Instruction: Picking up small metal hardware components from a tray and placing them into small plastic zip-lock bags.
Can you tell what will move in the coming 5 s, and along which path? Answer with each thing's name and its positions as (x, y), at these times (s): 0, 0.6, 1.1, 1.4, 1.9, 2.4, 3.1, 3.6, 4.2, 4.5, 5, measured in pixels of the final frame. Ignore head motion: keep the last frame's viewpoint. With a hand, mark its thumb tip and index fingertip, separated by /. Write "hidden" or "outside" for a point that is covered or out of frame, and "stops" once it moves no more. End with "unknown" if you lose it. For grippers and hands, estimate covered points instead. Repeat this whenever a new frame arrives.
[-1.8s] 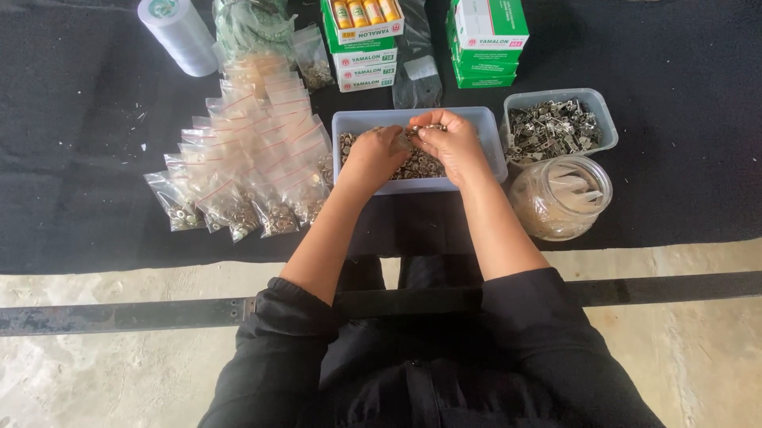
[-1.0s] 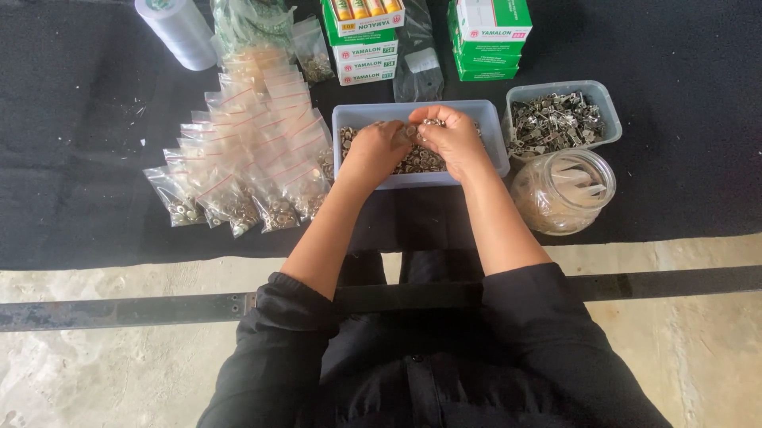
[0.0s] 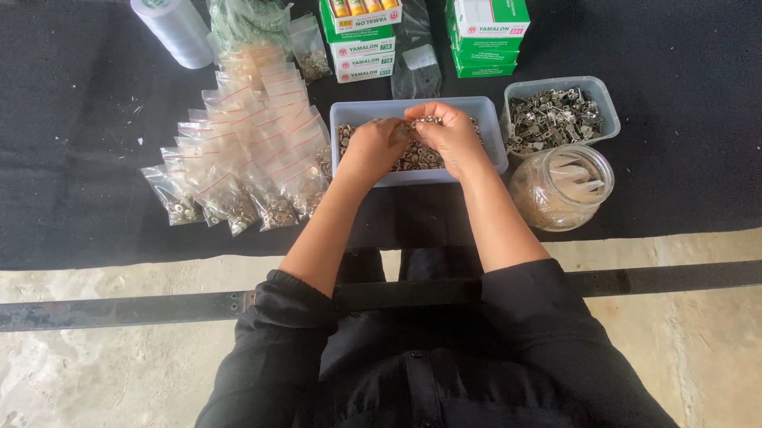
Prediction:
handful of small metal fasteners: (426, 120) (426, 125) (424, 116) (421, 117) (420, 112) (420, 116) (421, 116) (419, 118) (419, 119) (410, 122) hidden
right hand: (416, 126)/(410, 110) (427, 116)/(426, 103) (413, 126)/(410, 110) (413, 130)/(411, 112) (407, 122)/(407, 107) (407, 128)/(406, 113) stops

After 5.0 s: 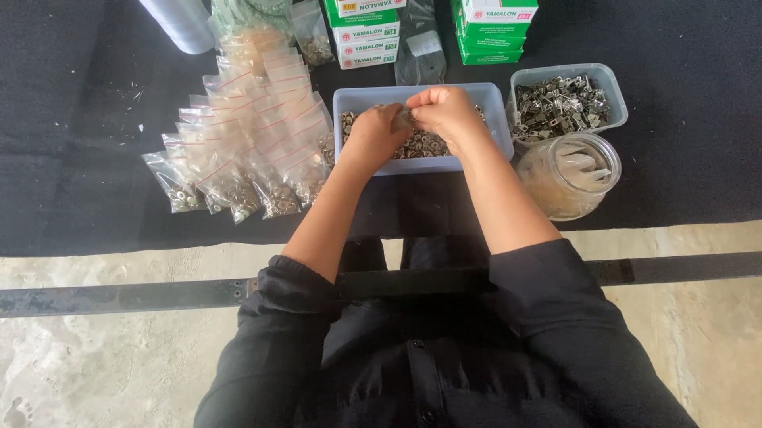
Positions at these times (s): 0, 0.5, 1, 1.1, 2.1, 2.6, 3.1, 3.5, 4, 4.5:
left hand: (411, 130)/(403, 109) (409, 131)/(403, 109) (412, 130)/(403, 108) (412, 130)/(403, 108) (409, 129)/(403, 108) (410, 129)/(403, 108) (411, 128)/(403, 109) (407, 129)/(400, 127) (402, 116)/(397, 92) (369, 94)/(382, 70)
right hand: (414, 112)/(407, 101) (417, 118)/(408, 100) (417, 115)/(407, 103) (419, 114)/(406, 101) (413, 117)/(403, 101) (417, 114)/(404, 102) (415, 108)/(402, 98) (417, 97)/(403, 94) (446, 142)/(436, 133) (448, 150)/(439, 142)

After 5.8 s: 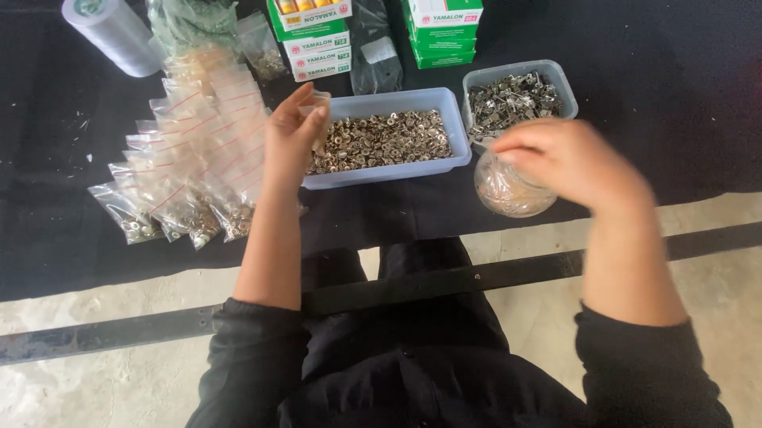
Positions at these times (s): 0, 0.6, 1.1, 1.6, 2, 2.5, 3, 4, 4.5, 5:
small amber-tinted zip-lock bag: (318, 122) (341, 127) (343, 132) (353, 134) (358, 134) (354, 136) (351, 137) (347, 137) (371, 158) (375, 200)
left hand: (325, 108)/(310, 85) (351, 130)/(338, 102) (353, 129)/(338, 102) (360, 143)/(348, 113) (362, 147)/(351, 113) (365, 147)/(353, 117) (364, 146)/(356, 128) (345, 129)/(334, 91) (392, 185)/(388, 153) (380, 219)/(386, 211)
right hand: (505, 158)/(490, 149) (386, 158)/(380, 150) (383, 128)/(375, 122) (389, 123)/(386, 112) (378, 118)/(372, 106) (364, 128)/(347, 128) (367, 125)/(345, 132) (366, 130)/(359, 101) (373, 136)/(374, 129) (375, 176)/(377, 174)

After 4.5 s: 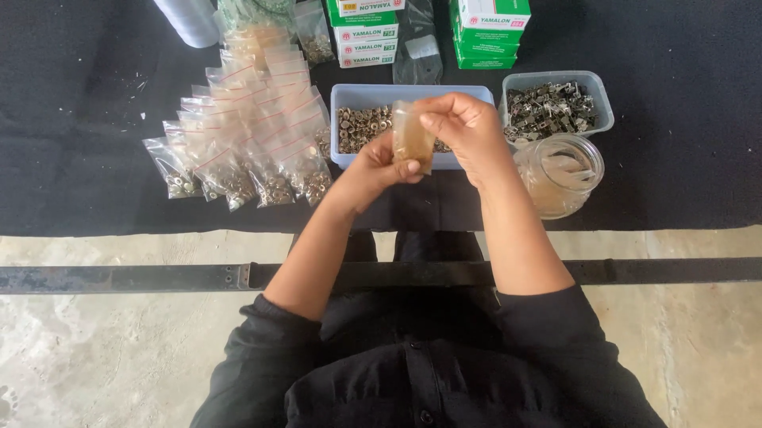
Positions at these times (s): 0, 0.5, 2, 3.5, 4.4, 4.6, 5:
small amber-tinted zip-lock bag: (412, 138) (409, 180) (391, 210) (381, 132) (399, 113) stops
left hand: (428, 167)/(428, 137) (411, 199)/(417, 193) (404, 217)/(406, 191) (390, 126)/(389, 106) (401, 124)/(397, 104) stops
right hand: (418, 115)/(420, 109) (414, 155)/(416, 154) (398, 211)/(393, 210) (405, 145)/(404, 140) (420, 84)/(417, 82) (411, 89)/(409, 86) (411, 106)/(403, 96)

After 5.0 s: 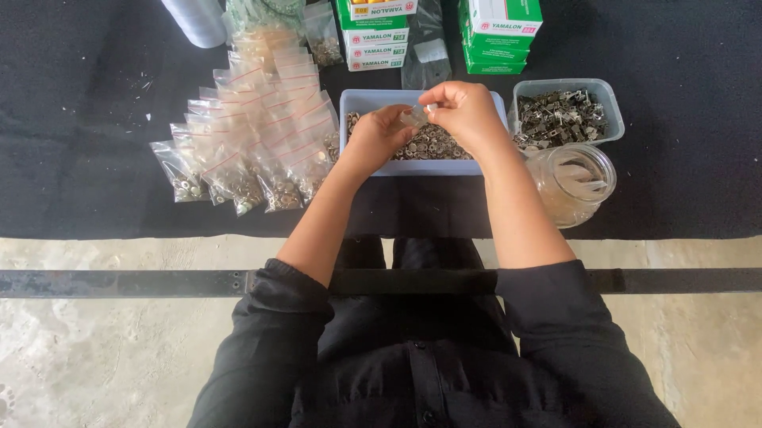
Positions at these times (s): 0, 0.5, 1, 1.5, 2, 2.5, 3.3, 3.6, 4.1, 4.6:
small amber-tinted zip-lock bag: (412, 119) (410, 120) (412, 118) (410, 120) (403, 120) (396, 141) (403, 198) (409, 211) (392, 234) (287, 187)
left hand: (414, 130)/(411, 111) (416, 130)/(413, 113) (415, 129)/(410, 110) (416, 130)/(411, 112) (405, 115)/(407, 101) (380, 119)/(400, 93) (384, 187)/(396, 195) (424, 236)/(422, 225) (394, 239)/(394, 239) (283, 204)/(283, 208)
right hand: (427, 113)/(419, 103) (427, 107)/(418, 103) (432, 108)/(418, 104) (427, 117)/(423, 113) (439, 116)/(435, 104) (399, 167)/(399, 150) (407, 209)/(409, 214) (412, 214)/(414, 220) (400, 235)/(404, 235) (400, 234)/(393, 225)

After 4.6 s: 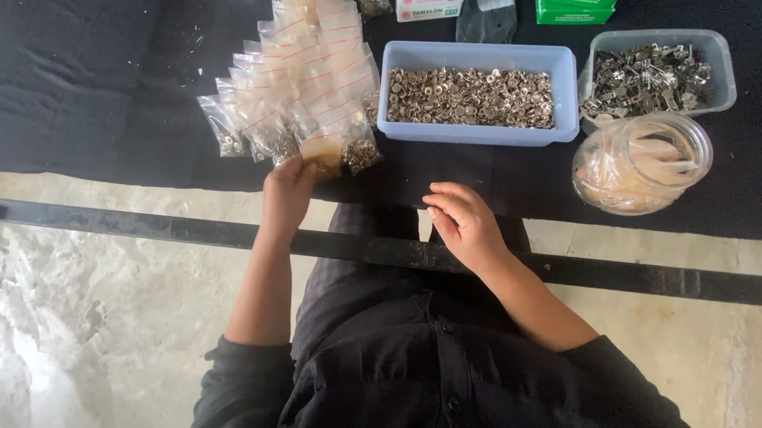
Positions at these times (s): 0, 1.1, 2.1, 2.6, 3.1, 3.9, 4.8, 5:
empty clear zip-lock bag: hidden hidden hidden hidden hidden hidden (698, 132) (645, 131)
left hand: (316, 166)/(317, 171) (329, 191)/(323, 172) (384, 211)/(375, 176) (373, 192)/(365, 158) (348, 204)/(336, 175) (419, 225)/(422, 190) (418, 225)/(423, 192) (466, 243)/(477, 200)
right hand: (430, 206)/(424, 197) (437, 207)/(427, 201) (437, 208)/(429, 203) (439, 206)/(430, 202) (438, 211)/(429, 207) (701, 140)/(697, 135) (760, 135)/(759, 132) (701, 146)/(695, 144)

